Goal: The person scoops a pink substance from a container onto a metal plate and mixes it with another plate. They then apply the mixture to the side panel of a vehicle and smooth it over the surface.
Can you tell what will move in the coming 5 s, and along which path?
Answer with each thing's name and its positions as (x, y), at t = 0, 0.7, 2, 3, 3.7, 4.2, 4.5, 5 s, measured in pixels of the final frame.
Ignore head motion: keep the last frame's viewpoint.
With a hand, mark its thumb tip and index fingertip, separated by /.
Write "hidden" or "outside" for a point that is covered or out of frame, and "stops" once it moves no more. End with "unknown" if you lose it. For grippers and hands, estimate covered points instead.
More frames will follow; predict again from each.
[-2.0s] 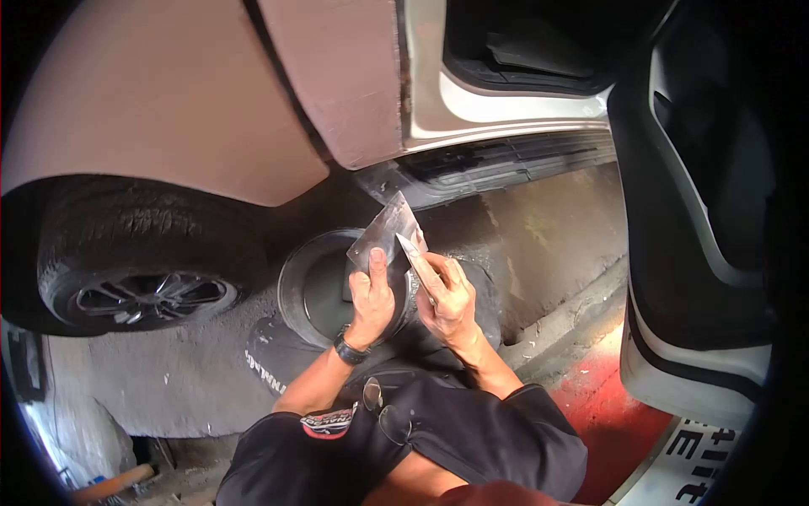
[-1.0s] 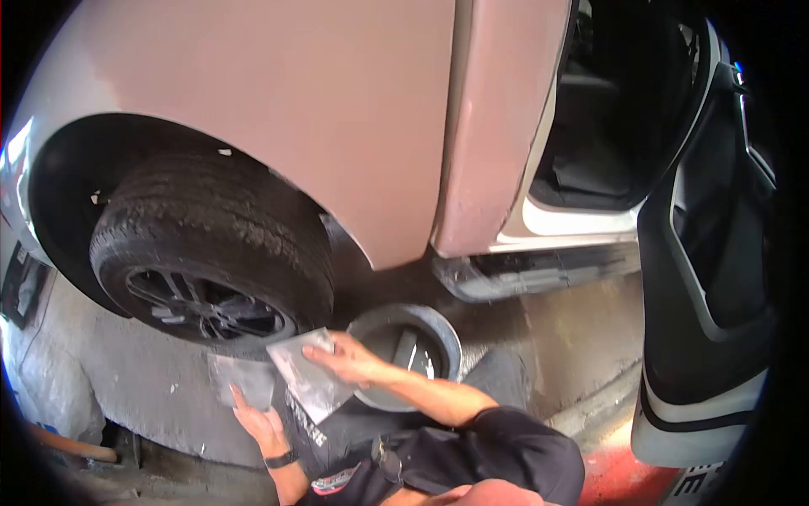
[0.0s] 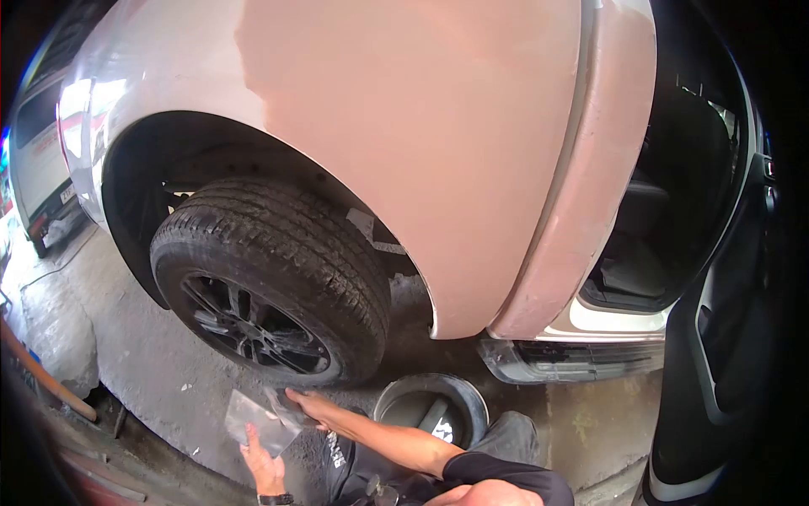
dark metal putty plate: (259, 424) (240, 418) (256, 422) (249, 448) (245, 460) (233, 424) (239, 419) (272, 429)
shiny metal putty plate: (293, 407) (256, 429) (297, 436) (244, 467) (265, 419) (254, 437) (258, 439) (267, 395)
left hand: (248, 424)/(252, 417) (233, 424)/(249, 422) (252, 423)/(249, 421) (253, 457)/(257, 454) (231, 462)/(237, 459) (213, 436)/(235, 410) (216, 428)/(240, 405) (267, 426)/(261, 416)
right hand: (289, 385)/(289, 399) (272, 431)/(251, 411) (282, 419)/(293, 427) (267, 462)/(252, 455) (261, 408)/(263, 412) (267, 453)/(253, 437) (272, 452)/(260, 442) (271, 397)/(271, 396)

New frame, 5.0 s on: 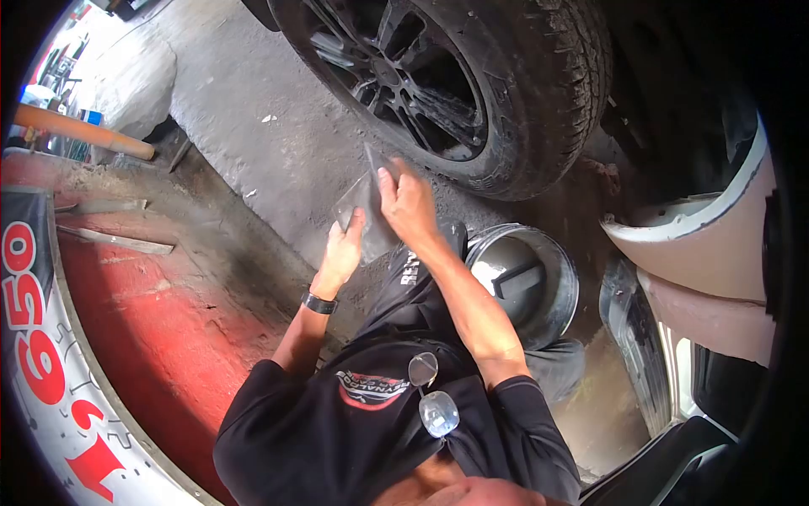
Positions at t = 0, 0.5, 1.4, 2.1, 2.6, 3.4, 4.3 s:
dark metal putty plate: (359, 215) (395, 218) (305, 196) (434, 261) (310, 196) (328, 242) (302, 249)
shiny metal putty plate: (377, 171) (404, 177) (413, 203) (417, 206) (388, 287) (390, 200) (320, 246)
left hand: (356, 210)/(352, 190) (379, 236)/(380, 220) (293, 198)/(299, 200) (414, 275)/(425, 254) (310, 203)/(304, 206) (328, 253)/(325, 239) (317, 261)/(325, 255)
right hand: (382, 177)/(381, 173) (410, 162)/(413, 179) (418, 183)/(426, 176) (428, 181)/(383, 189) (367, 268)/(366, 250) (405, 182)/(401, 184) (335, 269)/(332, 257)

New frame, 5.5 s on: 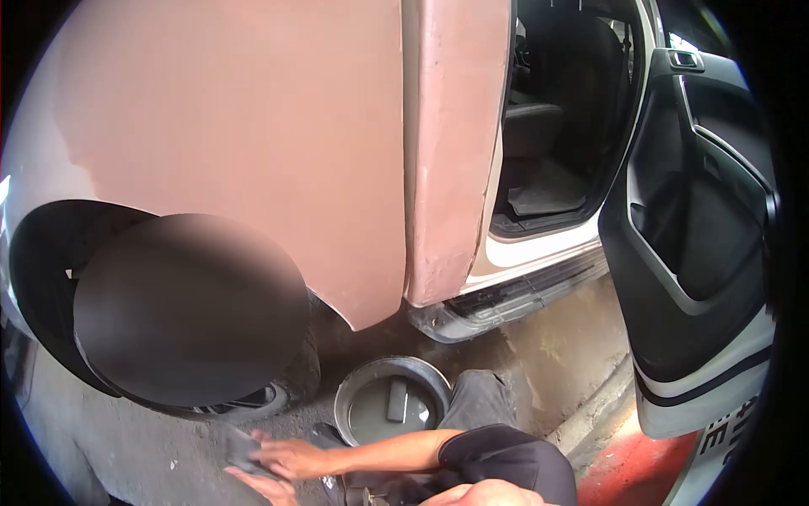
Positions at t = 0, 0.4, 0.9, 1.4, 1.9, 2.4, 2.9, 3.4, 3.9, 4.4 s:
dark metal putty plate: (240, 453) (266, 446) (250, 466) (247, 498) (314, 493) (318, 455) (263, 446) (272, 440) (258, 464) (238, 478)
shiny metal putty plate: (257, 449) (263, 421) (262, 422) (255, 468) (270, 420) (306, 421) (286, 460) (262, 414) (291, 448) (264, 461)
left hand: (234, 466)/(238, 443) (270, 453)/(264, 445) (247, 472)/(240, 469) (252, 499)/(258, 495) (300, 489)/(313, 492) (307, 451)/(302, 457) (235, 460)/(258, 428) (276, 443)/(274, 430) (262, 463)/(257, 462) (236, 485)/(242, 482)
right hand: (269, 465)/(250, 449) (256, 423)/(257, 418) (255, 416)/(262, 424) (263, 471)/(254, 465) (272, 416)/(273, 418) (306, 417)/(306, 410) (299, 474)/(275, 462) (272, 423)/(260, 411) (281, 436)/(284, 438) (277, 476)/(266, 464)

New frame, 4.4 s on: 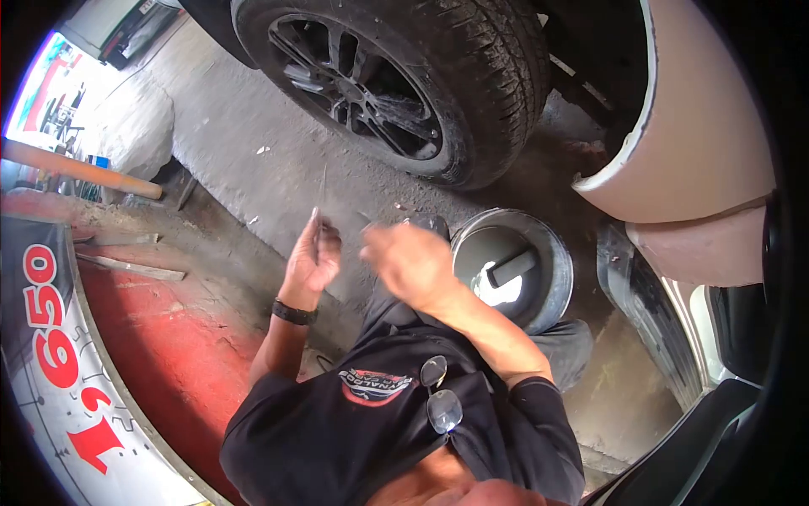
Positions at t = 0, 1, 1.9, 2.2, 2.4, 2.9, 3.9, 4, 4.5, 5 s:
dark metal putty plate: (320, 215) (399, 286) (435, 323) (298, 314) (282, 317) (193, 239) hidden hidden (43, 101) (40, 105)
shiny metal putty plate: (374, 230) (511, 273) (663, 386) hidden hidden hidden hidden hidden hidden hidden
left hand: (309, 220)/(320, 223) (406, 269)/(379, 264) (421, 296)/(422, 300) (271, 292)/(293, 311) (273, 316)/(265, 309) (167, 245)/(196, 244) unknown
right hand: (372, 258)/(373, 235) (523, 285)/(513, 275) (680, 399)/(663, 360) unknown

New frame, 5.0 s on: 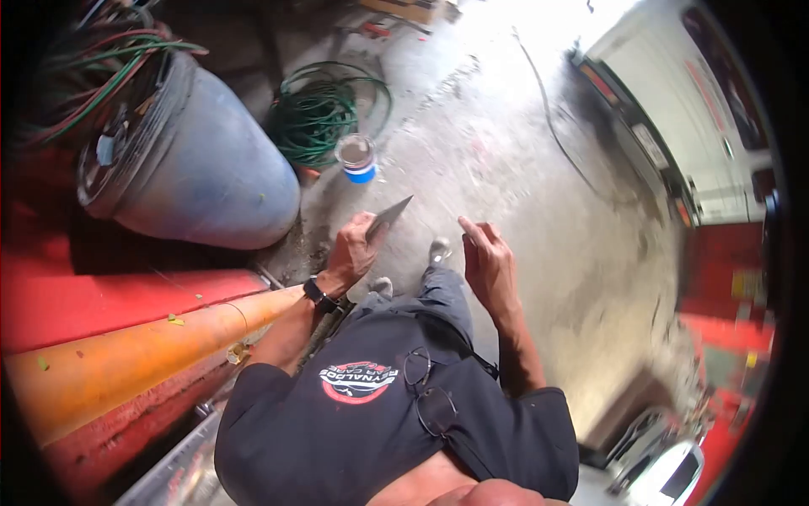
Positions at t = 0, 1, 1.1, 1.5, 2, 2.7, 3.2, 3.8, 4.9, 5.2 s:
dark metal putty plate: (388, 219) (449, 225) (463, 199) (441, 197) (405, 208) (362, 207) (368, 211) (360, 198) (345, 152) (343, 158)
shiny metal putty plate: (463, 228) (410, 163) (416, 169) (424, 177) (383, 190) (343, 204) (350, 207) (353, 210) (326, 149) (327, 154)
long flat mixing stick: (353, 142) (353, 142) (353, 142) (353, 142) (353, 142) (363, 132) (369, 137) (373, 126) (368, 114) (377, 131)
left hand: (384, 226)/(381, 215) (439, 236)/(444, 228) (453, 204)/(457, 198) (441, 204)/(440, 203) (404, 214)/(400, 208) (359, 216)/(357, 211) (366, 220)/(363, 216) (357, 208)/(353, 206) (332, 159)/(332, 153) (330, 162)/(334, 158)
right hand: (472, 242)/(464, 221) (406, 137)/(396, 151) (417, 150)/(411, 162) (414, 154)/(417, 168) (395, 137)/(397, 138) (348, 130)/(350, 132) (353, 139)/(352, 141) (362, 109)/(359, 112) (371, 94)/(364, 98) (394, 121)/(388, 124)

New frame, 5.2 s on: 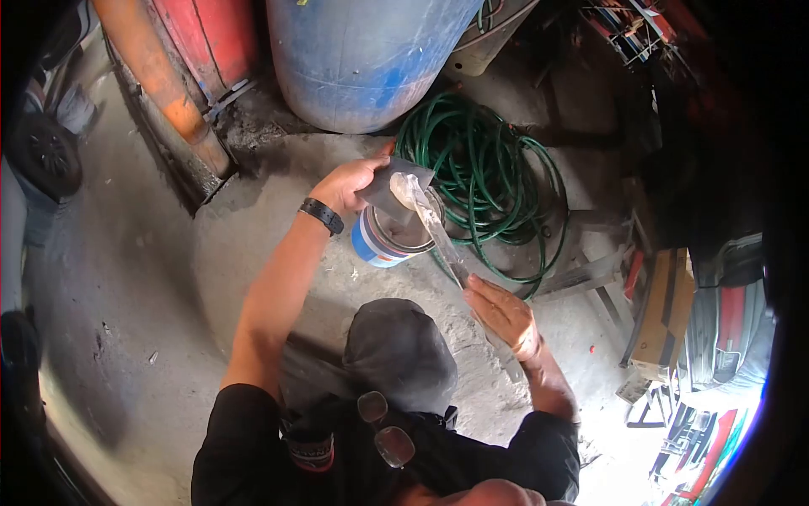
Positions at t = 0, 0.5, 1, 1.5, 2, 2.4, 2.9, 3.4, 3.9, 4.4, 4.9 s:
dark metal putty plate: (396, 188) (396, 191) (364, 191) (399, 238) (362, 220) (355, 217) (305, 186) (316, 219) (378, 229) (316, 235) (327, 243)
shiny metal putty plate: (406, 146) (388, 151) (368, 143) (409, 178) (409, 199) (393, 214) (395, 234) (392, 205) (419, 164) (395, 165) (350, 186)
long flat mixing stick: (449, 250) (519, 231) (495, 211) (475, 199) stops
left hand: (387, 156)/(398, 168) (366, 165)/(390, 166) (335, 173)/(353, 167) (384, 217)/(400, 212) (331, 202)/(363, 201) (332, 195)/(342, 234) (258, 170)/(289, 161) (275, 205)/(313, 197) (338, 219)/(383, 205) (279, 216)/(313, 208) (305, 233)/(322, 211)
right hand: (478, 311)/(470, 293) (571, 264)/(558, 239) (512, 202)/(496, 202) (445, 182)/(401, 188) (415, 210)/(416, 195) (409, 236)/(377, 214) (423, 256)/(388, 235) (414, 229)/(380, 201) (399, 196)/(407, 176) (442, 167)/(407, 150) (537, 253)/(533, 231)

